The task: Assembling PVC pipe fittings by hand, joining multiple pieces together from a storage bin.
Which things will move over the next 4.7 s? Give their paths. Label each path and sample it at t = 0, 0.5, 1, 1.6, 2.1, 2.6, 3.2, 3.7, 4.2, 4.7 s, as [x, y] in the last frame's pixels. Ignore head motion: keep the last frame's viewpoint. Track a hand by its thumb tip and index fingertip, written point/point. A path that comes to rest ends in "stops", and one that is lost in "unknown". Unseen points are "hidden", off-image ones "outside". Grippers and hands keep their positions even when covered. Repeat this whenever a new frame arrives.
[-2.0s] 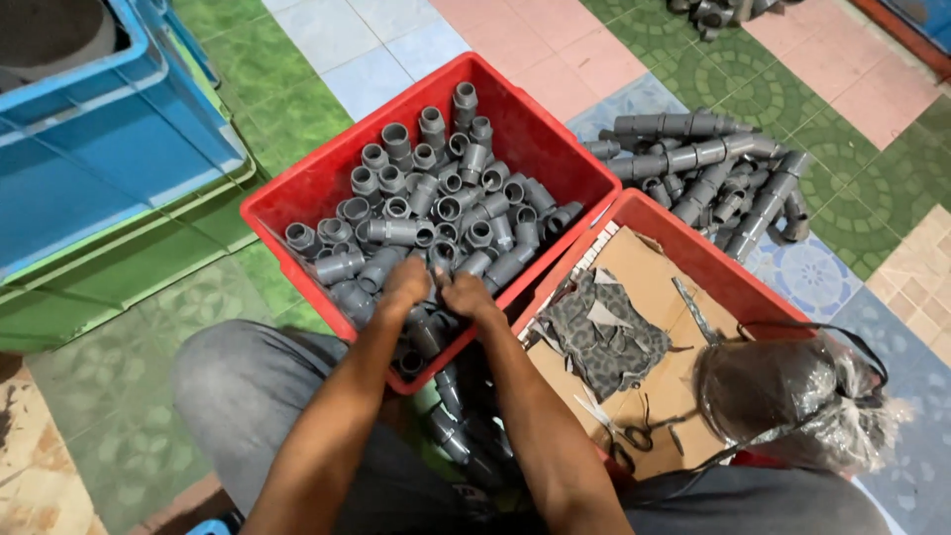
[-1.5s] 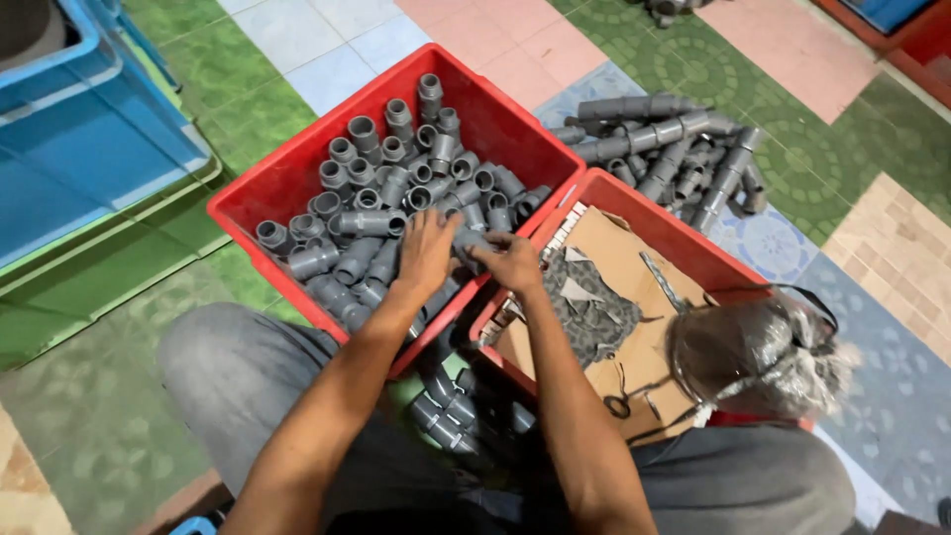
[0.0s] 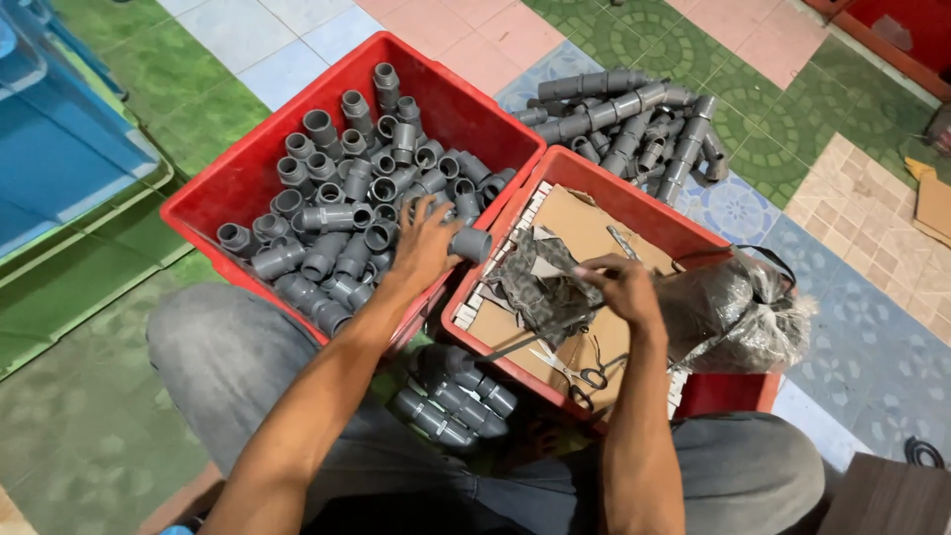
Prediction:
gray PVC pipe fitting: [468, 244] [500, 264] [515, 277] [514, 274] [461, 331] [459, 357] [428, 341] [428, 335] [458, 356] [474, 335]
gray plastic twine: [520, 340] [519, 335] [503, 345] [504, 344] [486, 275] [491, 275] [552, 246] [521, 252] [499, 262] [561, 255]
left hand: [458, 259]/[462, 226] [485, 281]/[495, 245] [501, 298]/[513, 261] [485, 262]/[479, 260] [514, 221]/[517, 231] [508, 219]/[510, 230] [504, 302]/[505, 302] [479, 297]/[477, 310] [494, 284]/[503, 277] [502, 305]/[508, 297]
right hand: [572, 274]/[574, 266] [537, 284]/[543, 270] [494, 294]/[512, 273] [518, 297]/[522, 291] [489, 347]/[479, 315] [475, 352]/[457, 337] [513, 271]/[519, 296] [515, 253]/[510, 270] [461, 327]/[471, 338] [516, 260]/[527, 298]

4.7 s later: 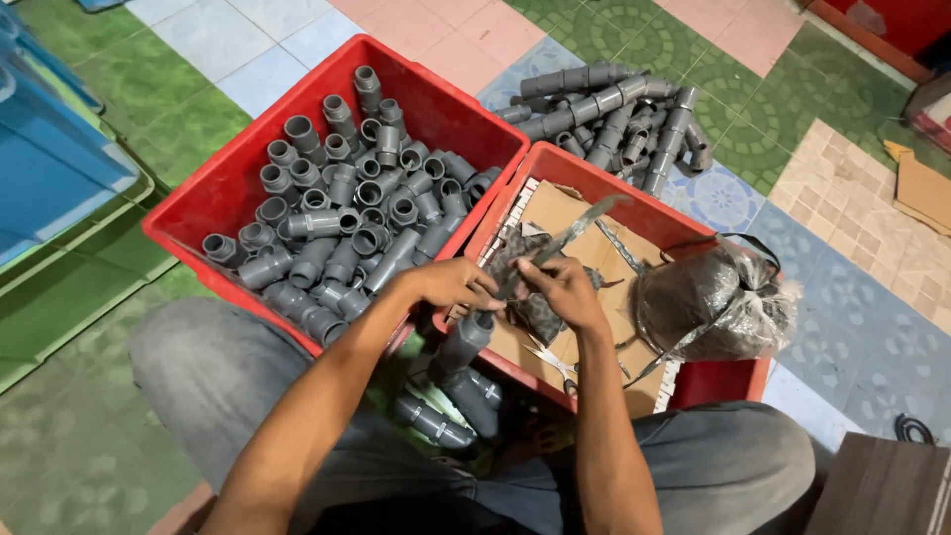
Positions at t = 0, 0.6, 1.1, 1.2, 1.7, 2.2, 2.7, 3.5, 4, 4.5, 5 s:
gray PVC pipe fitting: [470, 333] [459, 352] hidden hidden hidden hidden hidden hidden hidden hidden hidden
gray PVC pipe fitting: hidden hidden hidden hidden hidden hidden [408, 215] [474, 209] [491, 263] [479, 258] [472, 251]
gray plastic twine: [553, 250] [546, 258] [523, 271] [532, 273] [501, 293] [470, 222] hidden hidden [477, 307] [490, 302] [507, 305]
gray leopard-print cloth: [538, 282] [538, 282] [600, 273] [625, 275] [542, 270] stops
left hand: [497, 302]/[503, 294] [485, 343]/[485, 339] [485, 298]/[479, 299] [483, 302]/[479, 304] [485, 305]/[480, 304] [430, 235]/[430, 239] [397, 223]/[395, 210] [446, 221]/[458, 173] [483, 282]/[489, 244] [467, 276]/[477, 241] [461, 269]/[472, 234]
right hand: [508, 257]/[521, 294] [512, 312]/[527, 286] [589, 281]/[606, 277] [620, 274]/[640, 278] [502, 285]/[509, 277] [476, 218]/[480, 208] [412, 224]/[408, 198] [474, 183]/[486, 200] [497, 262]/[512, 284] [522, 251]/[510, 261] [536, 243]/[535, 243]

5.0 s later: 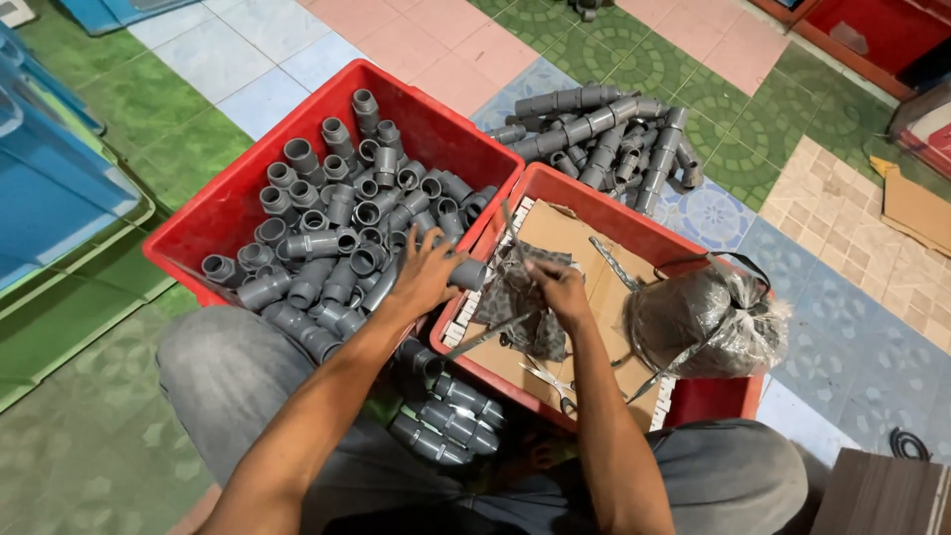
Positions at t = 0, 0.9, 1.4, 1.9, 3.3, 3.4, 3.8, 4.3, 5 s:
gray PVC pipe fitting: [467, 273] [473, 278] [497, 297] [494, 295] hidden hidden [466, 405] [437, 380] [456, 414]
string of threaded gray PVC fittings: [450, 416] [450, 416] [450, 416] [450, 416] [466, 427] [465, 429] [454, 427] [454, 419] [451, 441]
gray plastic twine: [502, 327] [506, 346] [485, 349] [487, 356] [574, 360] [576, 360] [559, 337] [515, 293] [558, 325]
left hand: [456, 291]/[467, 257] [461, 295]/[472, 265] [479, 314]/[498, 282] [469, 273]/[469, 274] [543, 387]/[536, 402] [545, 385]/[544, 399] [536, 386]/[532, 399] [506, 332]/[500, 350] [545, 382]/[539, 403]
right hand: [529, 266]/[528, 266] [530, 314]/[526, 306] [469, 323]/[484, 304] [497, 317]/[504, 299] [575, 391]/[577, 387] [601, 422]/[592, 404] [562, 327]/[557, 330] [473, 376]/[477, 376] [496, 343]/[495, 358]

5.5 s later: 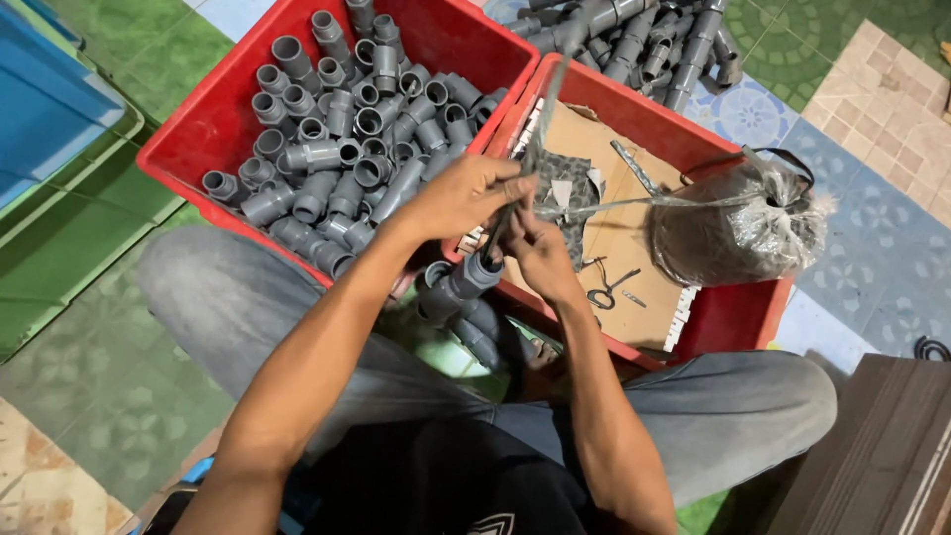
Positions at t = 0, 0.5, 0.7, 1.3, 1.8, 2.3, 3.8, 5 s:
gray PVC pipe fitting: [475, 275] [512, 267] [519, 277] [558, 267] [591, 282] [591, 372] hidden hidden
string of threaded gray PVC fittings: [464, 312] [481, 313] [484, 320] [497, 320] [495, 324] [500, 336] [501, 356] [533, 352]
gray plastic twine: [535, 149] [561, 149] [542, 137] [604, 139] [628, 176] [653, 220] [535, 232] [720, 331]
left hand: [542, 188]/[525, 215] [525, 193]/[512, 205] [521, 258]/[547, 231] [538, 242]/[534, 262] [530, 208]/[528, 237] [604, 194]/[597, 223] [511, 196]/[521, 221] [484, 212]/[490, 231]
right hand: [496, 230]/[499, 249] [543, 197]/[526, 232] [553, 194]/[535, 234] [618, 195]/[595, 228] [627, 235]/[613, 265] [619, 339]/[619, 363] [520, 256]/[513, 268] [739, 268]/[733, 284]

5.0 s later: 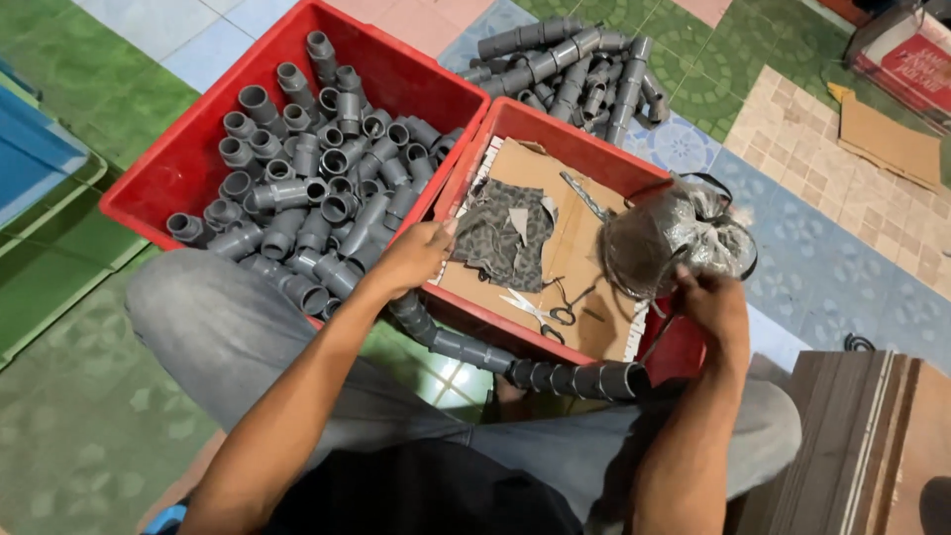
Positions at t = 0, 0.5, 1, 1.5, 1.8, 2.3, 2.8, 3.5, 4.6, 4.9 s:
string of threaded gray PVC fittings: [498, 360] [499, 357] [502, 361] [487, 347] [472, 344] [477, 349] [453, 343] [451, 343] [427, 360] [431, 343]
gray plastic twine: [661, 327] [636, 327] [681, 316] [614, 303] [522, 239] [534, 239] [504, 256] [473, 227] [439, 213] [415, 190]
left hand: [445, 232]/[451, 249] [459, 248]/[462, 264] [455, 223]/[461, 240] [496, 238]/[490, 246] [495, 242]/[498, 247] [489, 258]/[491, 259] [487, 257]/[491, 256] [467, 235]/[469, 237] [422, 206]/[421, 211] [400, 198]/[391, 195]
right hand: [674, 272]/[672, 287] [616, 272]/[613, 277] [740, 238]/[736, 237] [580, 253]/[582, 248] [491, 259]/[490, 272] [549, 234]/[548, 233] [514, 285]/[509, 273] [482, 215]/[489, 219] [446, 201]/[460, 196] [421, 185]/[419, 172]

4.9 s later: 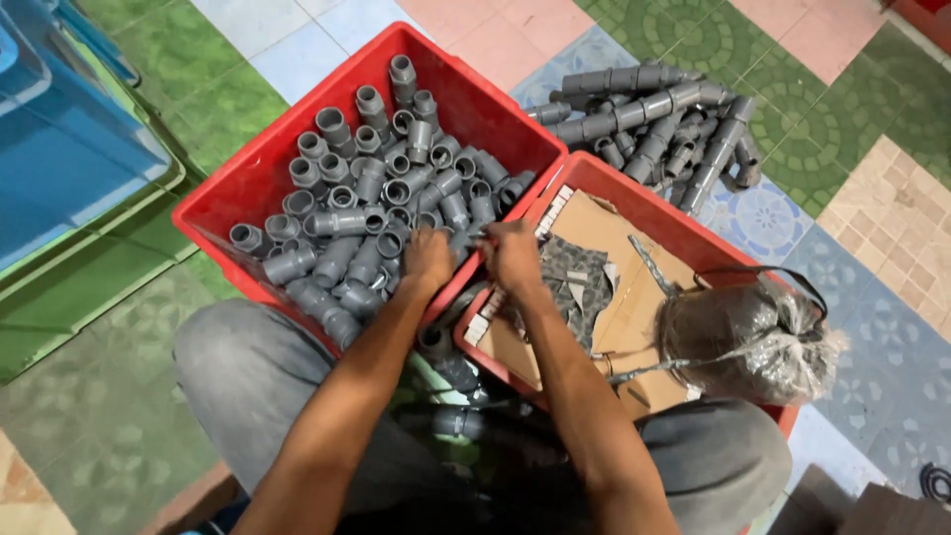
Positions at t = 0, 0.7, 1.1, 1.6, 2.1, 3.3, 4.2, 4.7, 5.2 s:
gray PVC pipe fitting: hidden [462, 240] [478, 231] [476, 251] [465, 249] [521, 270] [447, 337] [464, 345] [478, 367]
gray plastic twine: [473, 245] [478, 270] [482, 286] [522, 297] [517, 317] [478, 254] [510, 215] [566, 237] [619, 219]
left hand: [456, 250]/[447, 243] [459, 259]/[453, 234] [474, 256]/[468, 216] [469, 275]/[469, 234] [454, 271]/[459, 229] [483, 266]/[484, 252] [500, 206]/[509, 215] [485, 323]/[498, 322] [494, 360]/[517, 349]
right hand: [481, 244]/[481, 230] [458, 255]/[463, 232] [506, 244]/[531, 283] [560, 240]/[558, 238] [546, 278]/[548, 277] [510, 291]/[530, 271] [467, 303]/[462, 304] [523, 242]/[514, 261] [543, 235]/[533, 255]

